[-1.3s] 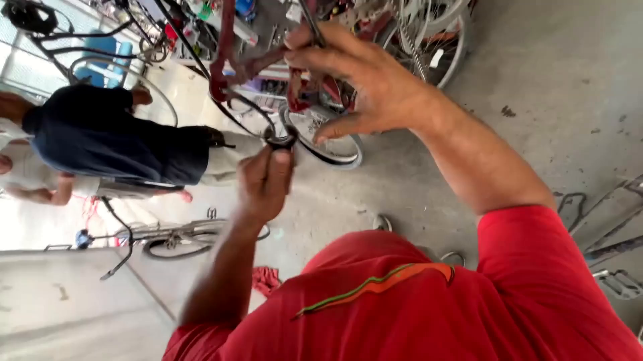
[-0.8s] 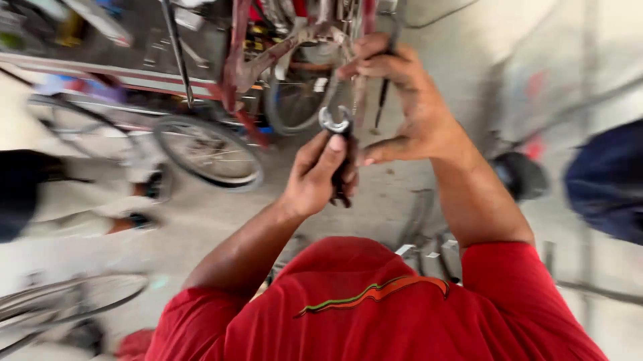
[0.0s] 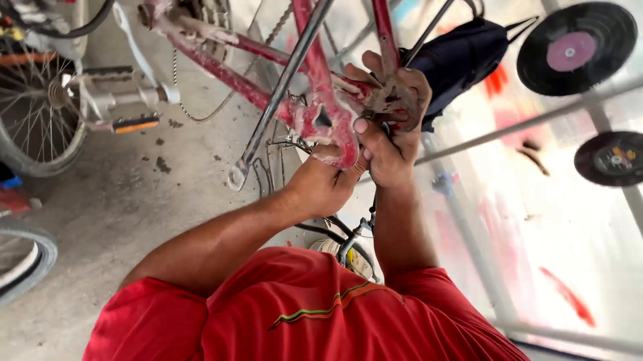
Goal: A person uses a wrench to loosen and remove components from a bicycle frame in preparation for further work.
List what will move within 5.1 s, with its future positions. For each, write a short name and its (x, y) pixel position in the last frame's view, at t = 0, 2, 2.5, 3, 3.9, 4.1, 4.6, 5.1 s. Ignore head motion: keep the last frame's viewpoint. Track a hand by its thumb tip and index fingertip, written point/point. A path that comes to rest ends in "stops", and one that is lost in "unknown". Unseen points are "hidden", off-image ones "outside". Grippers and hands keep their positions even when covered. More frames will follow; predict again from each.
black open-ended wrench: hidden (379, 141) (373, 130) (378, 132) (381, 125) (380, 124) (382, 124) (383, 132)
left hand: (365, 155)/(359, 173) (373, 157)/(379, 125) (355, 159)/(369, 164) (369, 158)/(371, 155) (364, 158)/(371, 161) (361, 161)/(367, 166) (362, 156)/(370, 159) (371, 161)/(377, 162)
right hand: (358, 121)/(399, 75) (355, 153)/(387, 67) (346, 148)/(384, 61) (351, 136)/(388, 61) (368, 127)/(400, 58) (353, 132)/(394, 59) (365, 128)/(401, 60) (373, 142)/(398, 61)

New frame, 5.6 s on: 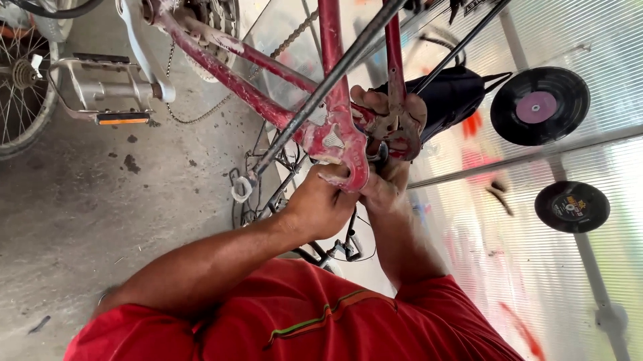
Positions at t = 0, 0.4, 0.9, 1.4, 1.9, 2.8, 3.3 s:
black open-ended wrench: (375, 155) (373, 157) (377, 159) (377, 160) (363, 152) (374, 204) (336, 231)
left hand: (356, 178)/(359, 195) (358, 177)/(360, 189) (369, 179)/(368, 187) (360, 171)/(361, 190) (351, 174)/(343, 187) (352, 238)/(354, 247) (356, 258)/(366, 267)
right hand: (357, 172)/(416, 98) (360, 156)/(408, 88) (361, 168)/(403, 100) (357, 164)/(415, 93) (444, 173)/(415, 94) (464, 130)/(414, 84) (448, 136)/(414, 88)

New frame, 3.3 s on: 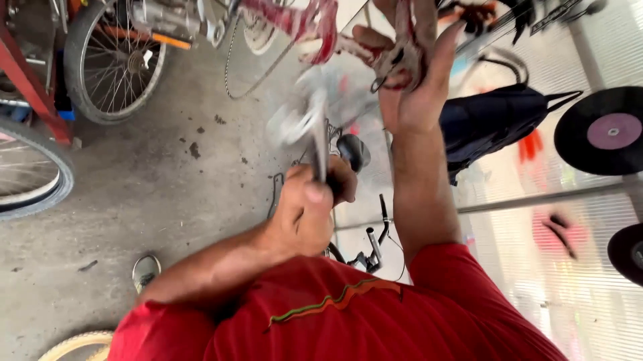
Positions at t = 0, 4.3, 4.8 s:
black open-ended wrench: (320, 150) outside (112, 267)
left hand: (334, 179)/(347, 202) outside/(17, 359) outside

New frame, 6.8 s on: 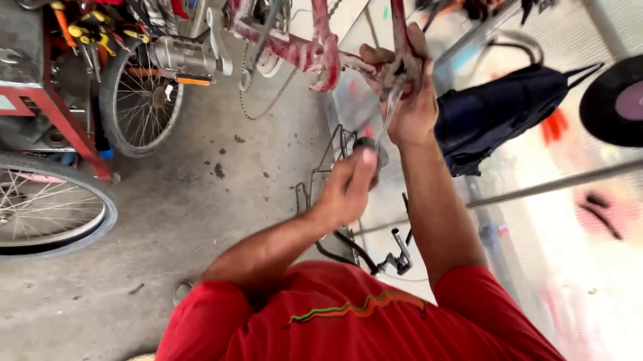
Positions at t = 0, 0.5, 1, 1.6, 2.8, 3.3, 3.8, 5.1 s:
black open-ended wrench: (382, 132) (393, 114) (383, 124) (388, 106) (408, 161) (367, 111) hidden (360, 94)
left hand: (369, 159)/(370, 182) (378, 140)/(387, 157) (371, 164)/(379, 176) (389, 149)/(384, 149) (385, 132)/(372, 121) (355, 110)/(328, 88) (336, 82)/(316, 69) (345, 114)/(335, 116)

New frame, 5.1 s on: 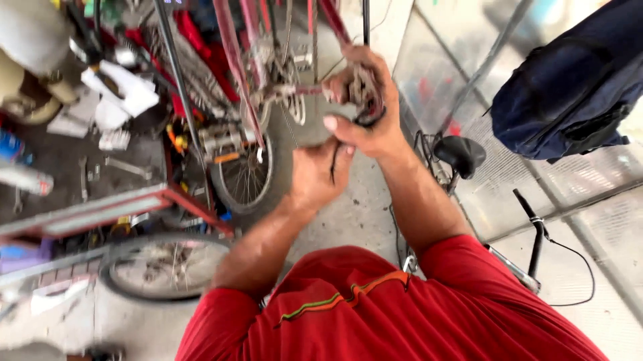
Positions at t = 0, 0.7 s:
right hand: (328, 114)/(347, 55) (324, 127)/(347, 53)

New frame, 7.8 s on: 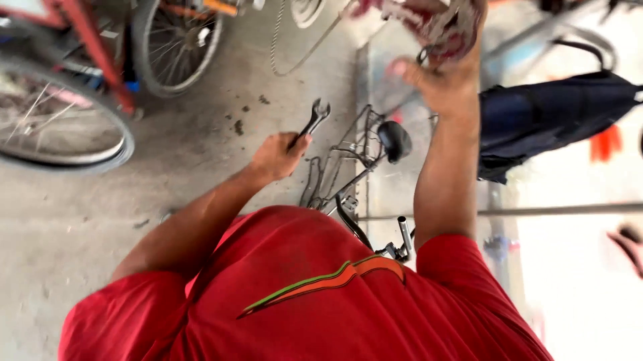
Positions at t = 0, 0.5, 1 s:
black open-ended wrench: (307, 126) (377, 86) (410, 81)
left hand: (311, 134)/(297, 156) (358, 84)/(353, 112) (388, 97)/(383, 107)
right hand: (403, 66)/outside (369, 78)/outside (409, 100)/outside

